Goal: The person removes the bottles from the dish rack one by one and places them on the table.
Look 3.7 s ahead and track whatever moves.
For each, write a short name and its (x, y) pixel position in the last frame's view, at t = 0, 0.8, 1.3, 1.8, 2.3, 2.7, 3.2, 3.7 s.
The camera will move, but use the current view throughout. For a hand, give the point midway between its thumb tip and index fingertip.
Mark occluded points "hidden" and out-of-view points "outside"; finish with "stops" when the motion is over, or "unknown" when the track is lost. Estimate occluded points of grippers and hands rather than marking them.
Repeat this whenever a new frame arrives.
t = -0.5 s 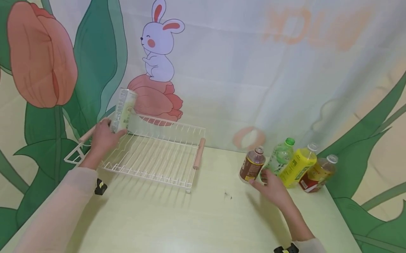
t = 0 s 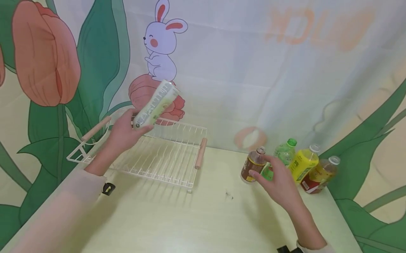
white bottle with pale green label: (154, 106) (210, 156) (212, 165) (216, 166) (218, 155) (224, 149) (224, 149) (227, 155)
left hand: (151, 119) (195, 154) (201, 163) (206, 165) (185, 145) (177, 165) (176, 181) (176, 185)
right hand: (252, 160) (228, 156) (222, 164) (225, 167) (223, 159) (222, 154) (219, 152) (222, 157)

